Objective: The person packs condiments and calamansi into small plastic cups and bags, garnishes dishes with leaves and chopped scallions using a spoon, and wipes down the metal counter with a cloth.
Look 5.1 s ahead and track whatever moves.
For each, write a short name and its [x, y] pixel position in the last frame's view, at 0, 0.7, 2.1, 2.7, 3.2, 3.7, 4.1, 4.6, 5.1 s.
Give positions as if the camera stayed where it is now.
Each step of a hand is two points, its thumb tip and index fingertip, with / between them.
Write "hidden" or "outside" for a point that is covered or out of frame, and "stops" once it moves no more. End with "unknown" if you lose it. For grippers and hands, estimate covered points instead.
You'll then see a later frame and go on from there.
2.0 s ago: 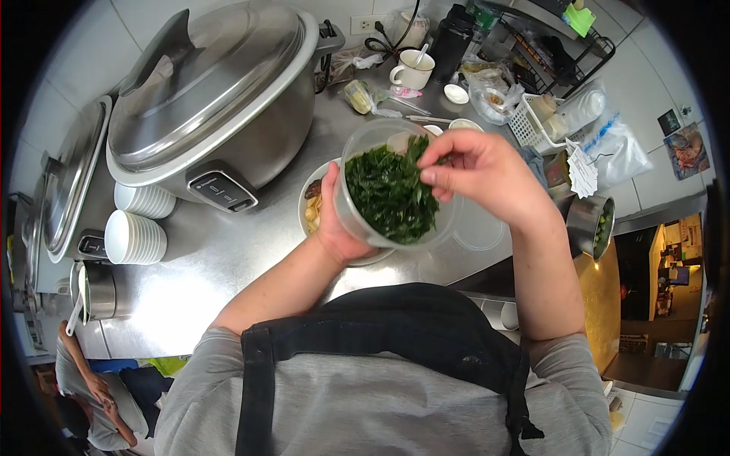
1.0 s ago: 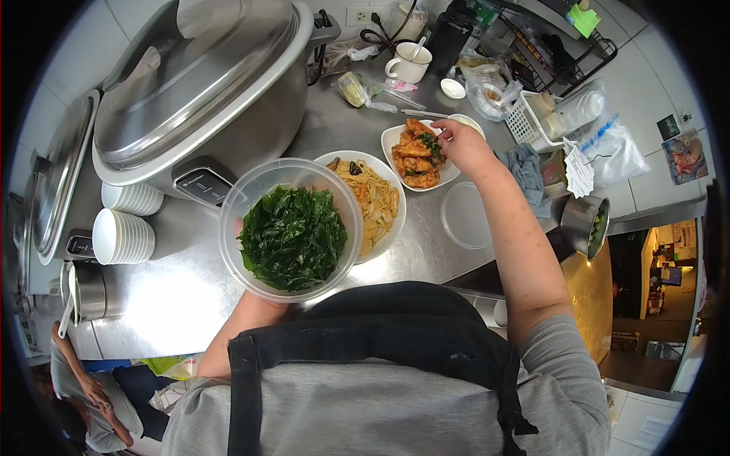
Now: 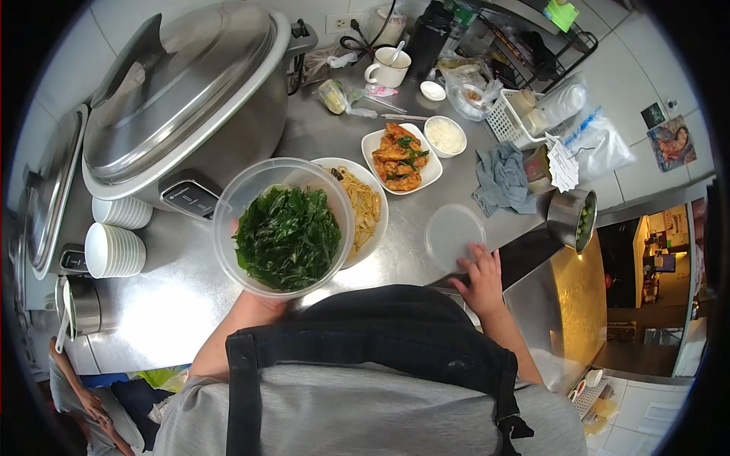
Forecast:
clear round tub of green leaves: [284, 229] [416, 295] [431, 321] hidden hidden hidden hidden hidden hidden
clear round plastic lid: [455, 237] [446, 318] [435, 319] hidden hidden hidden hidden hidden hidden
pinch of green leaves: [407, 153] [407, 153] [407, 153] [407, 153] [410, 159] [496, 286] [546, 358] [576, 357] [591, 345]
square white dish of fried chicken: [401, 157] [401, 157] [401, 157] [401, 157] [404, 163] [486, 284] [540, 356] [573, 354] [588, 345]
large white bowl of noodles: [351, 210] [351, 210] [351, 210] [351, 210] [351, 210] [341, 217] [459, 277] [555, 303] [584, 298]
left hand: [232, 211]/[288, 190] [370, 250]/[416, 255] [408, 298]/[412, 284] [369, 300]/[377, 294] [249, 271]/[261, 261] [301, 246]/[303, 227] [422, 291]/[423, 268] [550, 309]/[547, 300] [560, 304]/[556, 303]
right hand: [459, 272]/[464, 255] [454, 280]/[470, 247] [437, 324]/[434, 324] [454, 287]/[445, 298] [437, 178]/[431, 170] [508, 311]/[508, 296] [539, 382]/[540, 373] [572, 378]/[572, 371] [550, 445]/[546, 442]

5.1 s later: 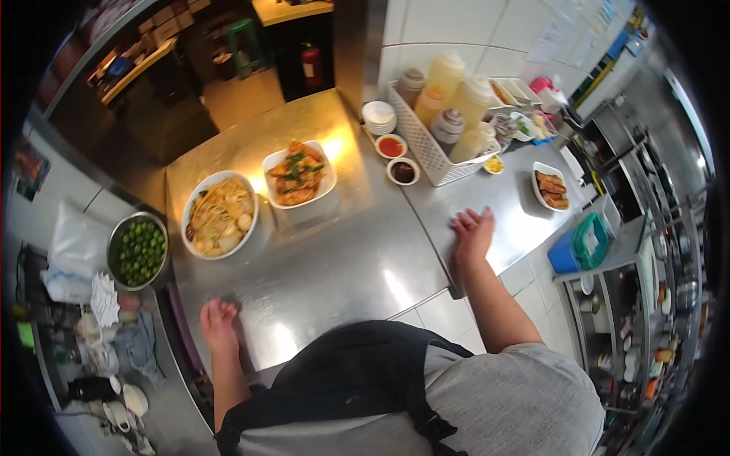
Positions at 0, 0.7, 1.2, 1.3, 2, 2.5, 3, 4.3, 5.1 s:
small white bowl of rice: [135, 400] [135, 400] [133, 396] [134, 394] [166, 350] [252, 277] stops
white dish of spring rolls: [551, 188] [543, 188] [432, 255] [399, 264] [317, 234] stops
white rectangular tub of chopped scallions: hidden hidden hidden hidden hidden hidden [480, 86] [482, 85] [298, 337]
metal spoon: hidden hidden hidden hidden hidden hidden hidden [473, 74] [268, 362]
left hand: [211, 299]/[216, 295] [168, 383]/[163, 379] [141, 391]/[122, 410] [138, 388]/[117, 402] [177, 367]/[136, 332] [261, 302]/[219, 257] [202, 299]/[200, 288] [205, 297]/[211, 295] [302, 374]/[237, 287]
right hand: [487, 208]/[483, 205] [542, 197]/[541, 189] [451, 272]/[449, 257] [421, 279]/[420, 263] [345, 270]/[355, 255] [388, 287]/[383, 279] [479, 90]/[476, 86] [498, 99]/[495, 98] [387, 311]/[354, 314]

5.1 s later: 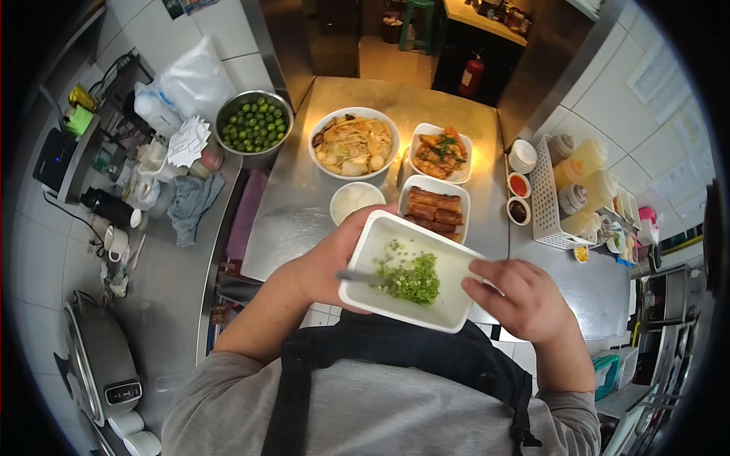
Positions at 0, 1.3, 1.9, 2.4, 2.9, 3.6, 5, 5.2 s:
white rectangular tub of chopped scallions: [411, 271] [278, 164] [302, 126] [266, 149] [272, 169] [504, 264] [606, 187] [598, 186]
metal spoon: [363, 277] [316, 153] [322, 121] [359, 111] [334, 117] [510, 277] hidden hidden
spoonful of chopped scallions: hidden hidden [316, 143] [354, 124] [351, 129] [348, 138] stops
left hand: [381, 308]/[384, 198] [284, 187]/[251, 139] [310, 149]/[275, 113] [272, 166]/[237, 143] [280, 196]/[239, 160] [468, 303]/[450, 194] [285, 232]/[272, 224] [290, 232]/[279, 224]
right hand: [492, 294]/[475, 278] [329, 139]/[329, 131] [336, 103]/[338, 100] [374, 101]/[374, 95] [367, 114]/[361, 107] [537, 308]/[548, 255] [603, 189]/[604, 184] [602, 187]/[599, 181]

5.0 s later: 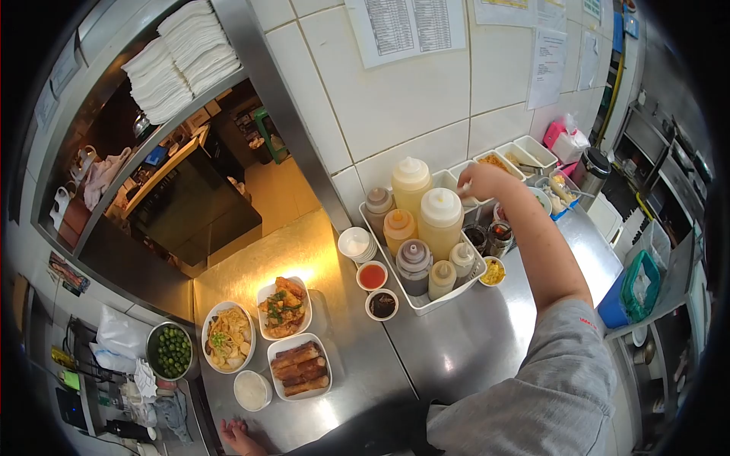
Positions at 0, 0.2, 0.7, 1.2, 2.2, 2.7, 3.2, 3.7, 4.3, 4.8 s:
blue-grey cloth: [171, 415] [171, 415] [171, 415] [171, 415] [171, 415] [171, 415] [171, 415] [135, 433] outside outside
left hand: [230, 419]/[221, 416] [231, 419]/[223, 415] [232, 419]/[224, 416] [235, 426]/[228, 419] [212, 384]/[208, 379] [208, 376]/[203, 370] [177, 412]/[169, 409] [144, 447]/[141, 445] outside outside
right hand: [464, 190]/[464, 181] [471, 179]/[466, 175] [483, 195]/[478, 194] [475, 172]/[477, 168] [206, 328]/[206, 324] [206, 327]/[205, 324] [215, 370]/[194, 362] [205, 437]/[195, 425] outside [244, 452]/[237, 455]

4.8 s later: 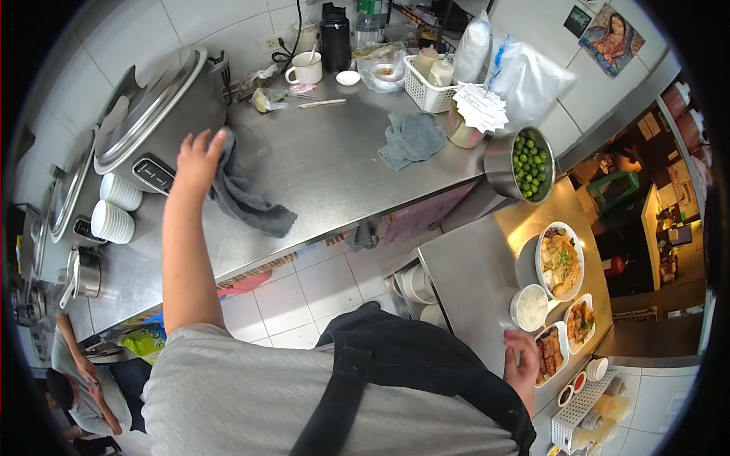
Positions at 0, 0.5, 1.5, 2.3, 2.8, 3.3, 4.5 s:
blue-grey cloth: [242, 194] [321, 161] [418, 147] [422, 142] [423, 140] [420, 147] [420, 147]
thin white wrapped utensil: [322, 103] [322, 103] [322, 103] [322, 103] [322, 103] [322, 103] [306, 108]
left hand: [223, 137]/[215, 128] [327, 155]/[328, 140] [439, 176]/[431, 152] [431, 172]/[429, 151] [428, 168]/[428, 150] [373, 127]/[374, 112] [303, 119]/[306, 108]
right hand: [509, 347]/[507, 344] [536, 369]/[534, 364] [505, 426]/[506, 418] [504, 414]/[508, 405] [497, 413]/[501, 405] [501, 394]/[506, 388] [483, 409]/[488, 405]

